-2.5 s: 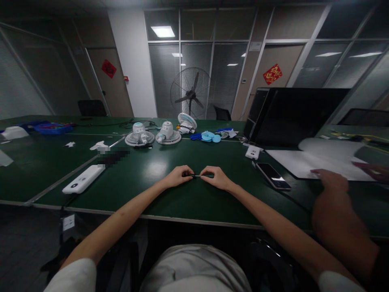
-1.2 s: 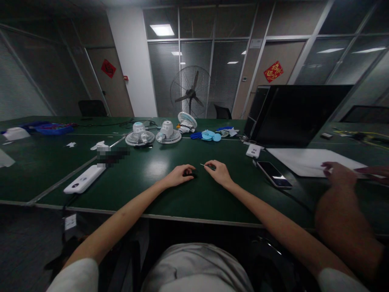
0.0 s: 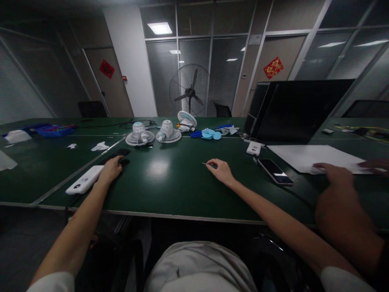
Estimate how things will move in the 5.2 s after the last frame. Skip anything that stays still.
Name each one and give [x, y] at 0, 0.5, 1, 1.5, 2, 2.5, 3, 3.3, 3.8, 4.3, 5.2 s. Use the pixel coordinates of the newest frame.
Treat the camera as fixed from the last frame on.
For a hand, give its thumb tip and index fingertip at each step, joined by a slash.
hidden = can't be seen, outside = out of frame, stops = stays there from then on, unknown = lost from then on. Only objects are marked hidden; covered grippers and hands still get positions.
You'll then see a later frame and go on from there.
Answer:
small black plastic part: [124, 162] [125, 161] [125, 161] [125, 161] [126, 161] [126, 160] [126, 160] [126, 160] [126, 160] [127, 160] [195, 168]
left hand: [121, 165]/[124, 157] [120, 163]/[121, 162] [123, 159]/[125, 158] [124, 159]/[124, 157] [128, 160]/[126, 160] [127, 159]/[125, 158] [126, 159]/[124, 159] [125, 158]/[124, 159] [125, 160]/[124, 159] [126, 160]/[126, 159] [197, 171]/[201, 169]
right hand: [207, 166]/[207, 165] [207, 166]/[207, 166] [207, 166]/[206, 165] [206, 167]/[206, 166] [206, 167]/[206, 166] [206, 167]/[206, 166] [205, 168]/[205, 167] [205, 169]/[205, 168] [204, 171]/[203, 169] [203, 172]/[203, 169] [210, 172]/[208, 170]

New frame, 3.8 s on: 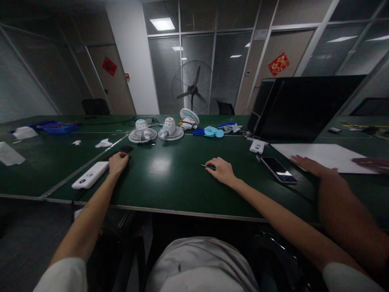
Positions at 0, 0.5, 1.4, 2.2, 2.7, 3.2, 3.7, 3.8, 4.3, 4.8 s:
small green-and-black screwdriver: [210, 166] [208, 167] [214, 168] [213, 168] [215, 165] [206, 174] [202, 172] [206, 170] [205, 174] [172, 151]
small black plastic part: [129, 157] [130, 156] [197, 165] [199, 166] [201, 167] [206, 167] [210, 166] [211, 166] [210, 167] hidden
left hand: [128, 157]/[128, 156] [130, 156]/[130, 156] [200, 168]/[203, 166] [203, 170]/[204, 169] [202, 171]/[205, 165] [194, 168]/[204, 163] [210, 186]/[215, 177] [211, 186]/[215, 177] [212, 189]/[209, 186] [173, 153]/[172, 152]
right hand: [207, 169]/[206, 166] [206, 170]/[206, 166] [213, 170]/[211, 168] [210, 170]/[210, 168] [211, 166]/[210, 165] [210, 166]/[207, 164] [207, 170]/[203, 165] [208, 169]/[204, 166] [207, 171]/[205, 168] [201, 172]/[199, 161]

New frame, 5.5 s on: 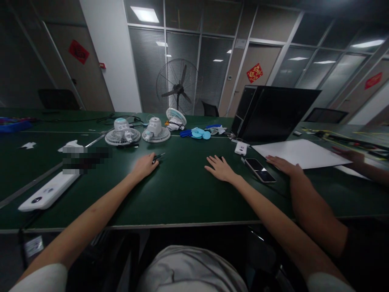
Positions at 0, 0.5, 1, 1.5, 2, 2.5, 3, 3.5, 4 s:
small black plastic part: hidden hidden [224, 153] hidden hidden hidden [221, 158] [213, 161] [213, 162]
right hand: [206, 168]/[207, 159] [221, 153]/[221, 150] [221, 153]/[222, 154] [218, 153]/[218, 155] [228, 153]/[228, 153] [231, 152]/[231, 152] [220, 157]/[220, 157] [211, 161]/[211, 160] [214, 162]/[213, 161]

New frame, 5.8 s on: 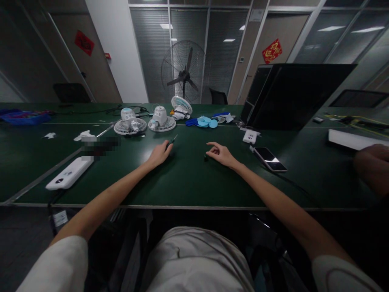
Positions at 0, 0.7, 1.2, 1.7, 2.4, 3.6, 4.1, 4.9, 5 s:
small green-and-black screwdriver: [171, 143] [209, 145] [214, 150] [206, 160] [203, 158] [213, 150] stops
small black plastic part: [206, 159] [206, 159] [194, 157] [188, 158] [190, 158] [177, 141] [160, 147] [135, 151] [135, 151]
left hand: [172, 146]/[171, 146] [210, 156]/[201, 142] [195, 160]/[198, 158] [193, 162]/[194, 159] [194, 164]/[194, 161] [179, 145]/[179, 144] [163, 151]/[162, 149] [129, 150]/[132, 147] [130, 151]/[131, 149]
right hand: [207, 154]/[206, 145] [210, 145]/[208, 147] [213, 154]/[211, 155] [206, 164]/[200, 157] [202, 161]/[197, 155] [211, 152]/[209, 148] [210, 154]/[208, 150] stops

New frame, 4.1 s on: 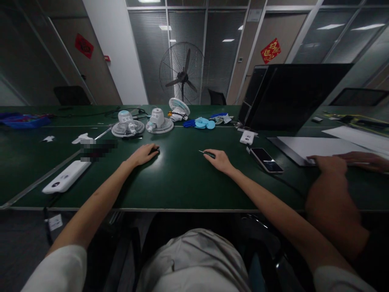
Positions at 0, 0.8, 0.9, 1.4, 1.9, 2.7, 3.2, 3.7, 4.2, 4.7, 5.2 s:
small black plastic part: [156, 150] [131, 154] stops
left hand: [158, 153]/[158, 152] [125, 153]/[128, 150] [125, 154]/[128, 151] [124, 152]/[123, 152] [129, 150]/[129, 148] [132, 151]/[131, 149] [133, 154]/[132, 153] [131, 152]/[130, 151] stops

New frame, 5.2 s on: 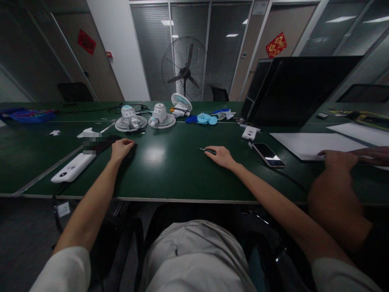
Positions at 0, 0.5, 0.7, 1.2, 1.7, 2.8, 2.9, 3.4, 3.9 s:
small green-and-black screwdriver: [209, 151] [209, 151] [209, 151] [206, 155] stops
small black plastic part: [134, 146] [134, 145] [135, 146] [191, 155] [190, 157] [190, 157] [190, 157] [190, 158] [188, 156]
left hand: [134, 144]/[134, 144] [134, 144]/[135, 143] [136, 144]/[135, 144] [195, 160]/[197, 154] [194, 161]/[195, 159] [195, 161]/[195, 159] [195, 161]/[195, 159] [195, 161]/[195, 159] [192, 158]/[193, 156]
right hand: [207, 153]/[204, 150] [206, 153]/[205, 150] [206, 154]/[204, 150] [204, 158]/[201, 156] [205, 159]/[202, 158] [203, 159]/[199, 158] stops

